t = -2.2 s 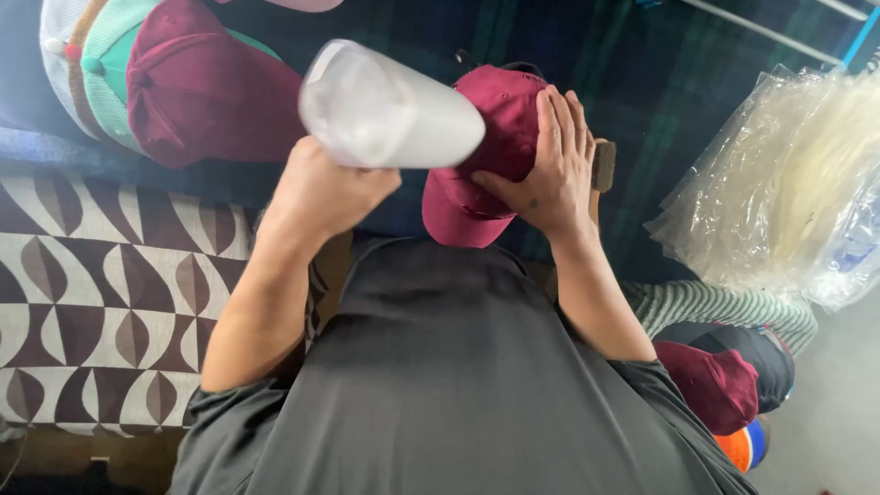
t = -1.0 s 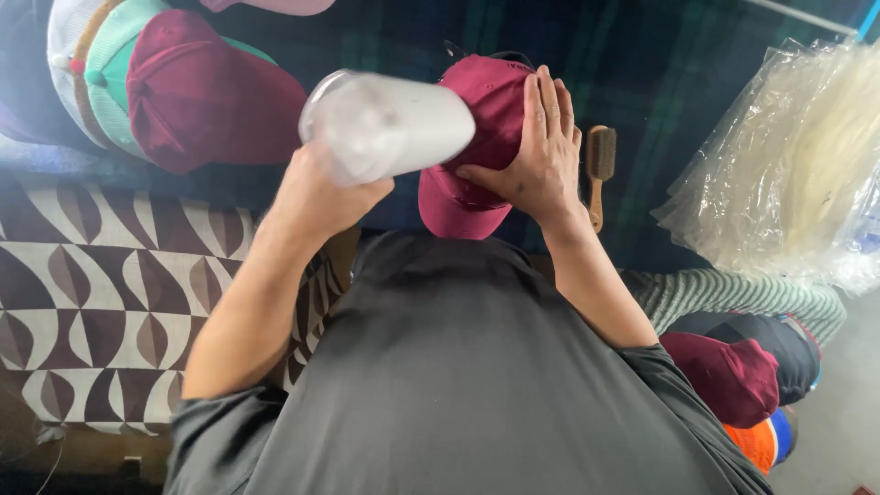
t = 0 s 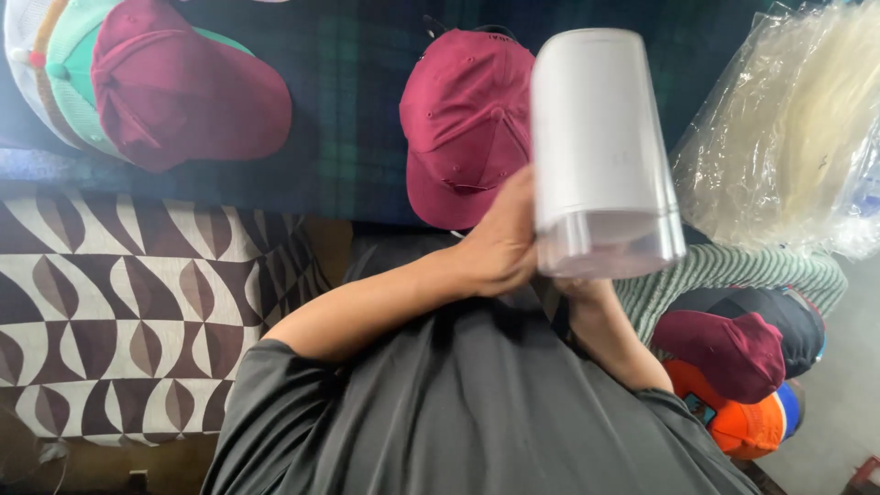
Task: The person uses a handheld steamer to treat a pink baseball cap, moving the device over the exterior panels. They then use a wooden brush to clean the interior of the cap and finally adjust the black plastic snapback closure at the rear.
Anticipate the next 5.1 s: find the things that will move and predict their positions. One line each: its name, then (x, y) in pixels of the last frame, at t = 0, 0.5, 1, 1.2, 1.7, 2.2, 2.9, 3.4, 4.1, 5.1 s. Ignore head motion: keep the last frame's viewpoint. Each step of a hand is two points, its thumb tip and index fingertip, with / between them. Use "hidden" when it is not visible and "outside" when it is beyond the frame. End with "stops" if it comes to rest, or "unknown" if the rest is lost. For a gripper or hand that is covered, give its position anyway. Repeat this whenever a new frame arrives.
white handheld steamer: (601, 158) (639, 133) (601, 113) (576, 54) (609, 65) outside (632, 108) (603, 109) (604, 132) (601, 130)
left hand: (579, 238)/(597, 170) (411, 171)/(408, 156) (471, 14)/(490, 35) (462, 19)/(488, 37) (456, 32)/(469, 39) (456, 25)/(469, 43) (455, 28)/(469, 43) (457, 27)/(457, 40) (491, 19)/(502, 40) (488, 25)/(499, 41)
right hand: (540, 226)/(560, 201) (638, 191)/(643, 197) (623, 172)/(650, 170) (607, 121)/(611, 98) (634, 116)/(640, 145) outside/(614, 4) (648, 151)/(630, 191) (616, 165)/(637, 158) (614, 184)/(617, 174) (619, 149)/(591, 169)

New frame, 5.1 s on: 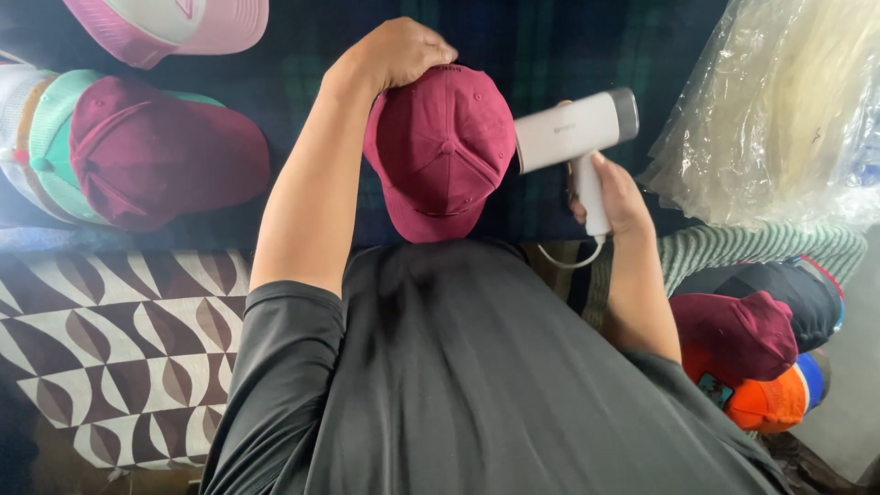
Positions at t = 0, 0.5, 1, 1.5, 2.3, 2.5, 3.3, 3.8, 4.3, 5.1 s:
white handheld steamer: (575, 133) (582, 121) (544, 34) (572, 131) (577, 155) (569, 220) (461, 271) (361, 255) (464, 269) (495, 253)
right hand: (594, 152)/(571, 173) (590, 171)/(590, 173) (588, 51)/(587, 55) (589, 149)/(572, 177) (577, 187)/(574, 192) (557, 251)/(560, 247) (482, 304)/(495, 275) (395, 285)/(406, 248) (491, 295)/(492, 258) (522, 281)/(540, 272)

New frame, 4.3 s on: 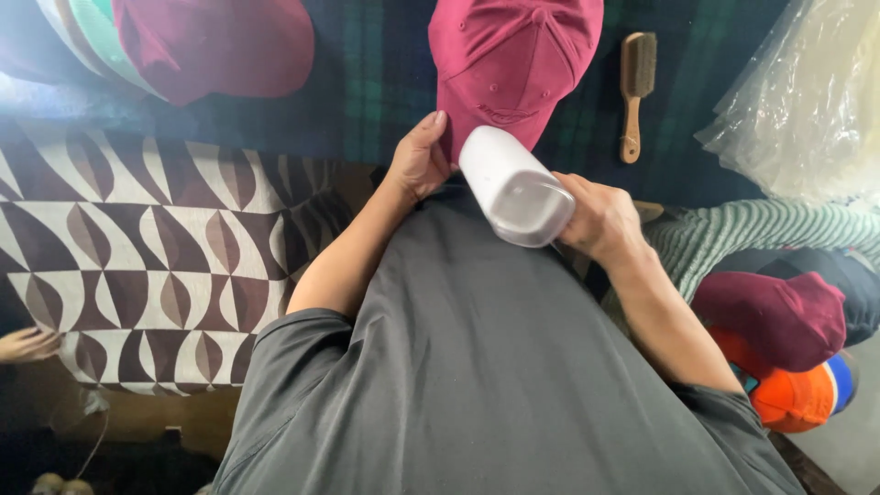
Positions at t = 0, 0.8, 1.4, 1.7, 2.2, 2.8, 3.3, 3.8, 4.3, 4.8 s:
dark pink baseball cap: (509, 62) (513, 54) (516, 38) (512, 60) (510, 67) (509, 68) (518, 52) (512, 44) (511, 46) (530, 48)
white handheld steamer: (514, 186) (543, 183) (587, 147) (689, 72) outside outside outside (663, 49) (673, 40) outside
left hand: (448, 109)/(456, 109) (445, 110)/(453, 111) (428, 91)/(429, 81) outside outside outside outside outside outside outside
right hand: (540, 218)/(548, 175) (568, 217)/(590, 208) (592, 213)/(616, 175) (668, 127)/(684, 105) (678, 24)/outside outside outside (654, 105)/(664, 111) (667, 97)/(701, 98) (671, 0)/(655, 28)

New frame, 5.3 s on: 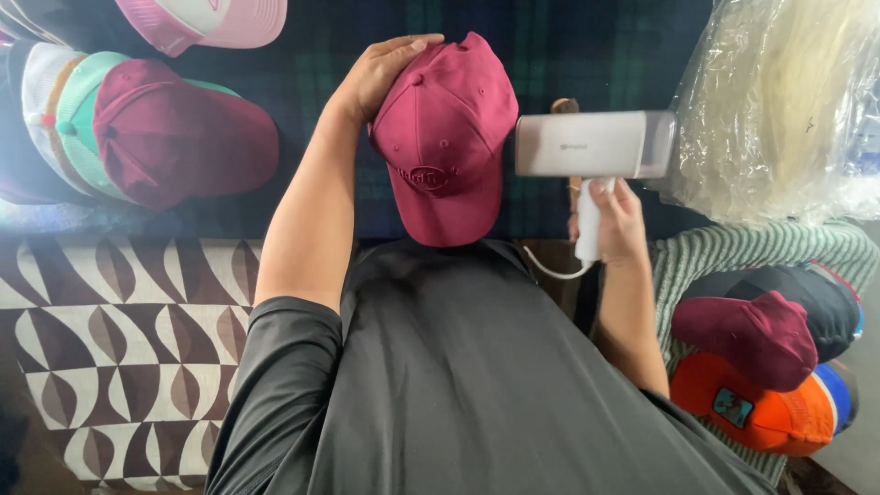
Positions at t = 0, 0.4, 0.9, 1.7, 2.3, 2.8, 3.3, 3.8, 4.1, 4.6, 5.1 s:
dark pink baseball cap: (444, 138) (442, 137) (442, 137) (436, 145) (435, 150) (432, 149) (436, 135) (434, 137) (427, 129) (427, 125) (434, 130)
white handheld steamer: (594, 148) (681, 120) (333, 118) (478, 26) (526, 45) (493, 28) (351, 124) (325, 81) (299, 154) (304, 125) (267, 91)
left hand: (423, 45)/(442, 40) (426, 69)/(426, 50) (377, 180)/(348, 108) (443, 81)/(406, 27) (503, 93)/(442, 43) (487, 89)/(415, 38) (357, 166)/(328, 106) (343, 136)/(324, 101) (317, 189)/(312, 175) (323, 160)/(323, 160) (294, 140)/(288, 126)
right hand: (592, 181)/(584, 184) (644, 175)/(635, 155) (445, 179)/(442, 144) (437, 141)/(496, 58) (444, 148)/(493, 75) (446, 149)/(499, 72) (435, 152)/(474, 50) (427, 143)/(452, 34) (426, 138)/(468, 39) (429, 141)/(475, 52) (440, 142)/(491, 55)

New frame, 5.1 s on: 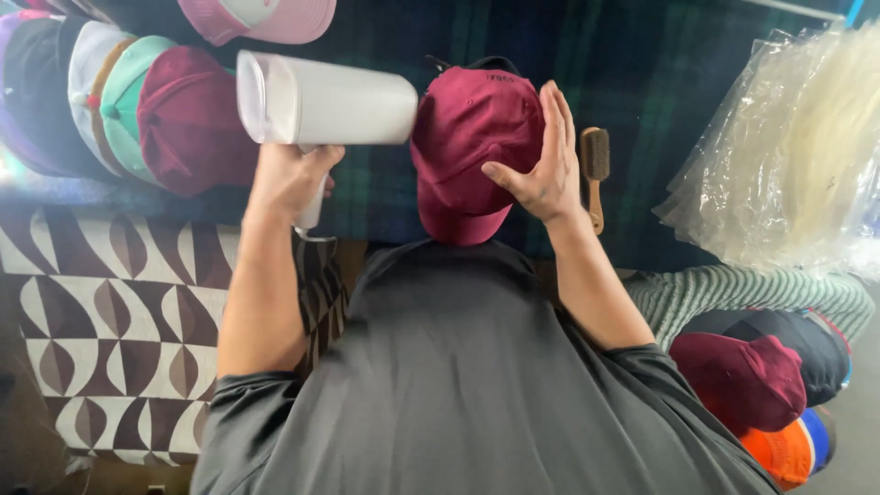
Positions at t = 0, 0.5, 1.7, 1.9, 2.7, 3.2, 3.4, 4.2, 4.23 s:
dark pink baseball cap: (474, 151) (475, 155) (479, 150) (479, 150) (480, 151) (494, 81) (497, 63) (522, 200) (523, 197)
white handheld steamer: (326, 103) (477, 35) (691, 125) (682, 104) (673, 137) stops
left hand: (340, 148)/(333, 132) (426, 39)/(391, 57) (468, 235)/(466, 242) (425, 213)/(421, 216) (417, 134)/(418, 107) (426, 50)/(438, 25) (427, 27)/(432, 7) (486, 296)/(481, 248) (477, 288)/(473, 247)
right hand: (482, 166)/(542, 86) (483, 170)/(546, 96) (651, 176)/(677, 150) (642, 157)/(668, 131) (542, 147)/(548, 116) (570, 63)/(564, 35) (575, 41)/(565, 9) (567, 180)/(577, 160) (560, 195)/(579, 172)

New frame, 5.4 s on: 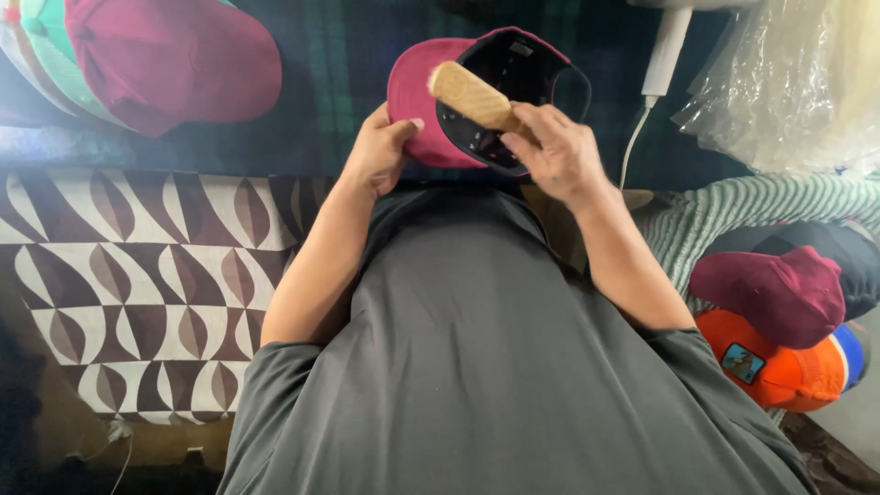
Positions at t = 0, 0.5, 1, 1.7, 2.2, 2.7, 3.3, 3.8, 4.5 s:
dark pink baseball cap: (481, 103) (471, 140) (486, 143) (503, 98) (480, 81) (466, 96) (452, 96) (464, 83) (454, 81)
wooden brush: (488, 107) (480, 67) (503, 60) (489, 100) (481, 92) (521, 115) (517, 114) (475, 117) (506, 103)
left hand: (422, 126)/(421, 105) (421, 150)/(430, 128) (432, 154)/(442, 131) (407, 91)/(429, 84) (408, 104)/(409, 79) (400, 114)/(402, 90) (393, 117)/(394, 94) (385, 97)/(389, 75) (391, 53)/(391, 54)
right hand: (504, 138)/(508, 115) (492, 115)/(494, 92) (503, 116)/(508, 95) (495, 157)/(493, 151) (498, 140)/(494, 143) (516, 138)/(519, 141) (518, 148)/(523, 141) (492, 153)/(497, 143) (519, 145)/(531, 133)

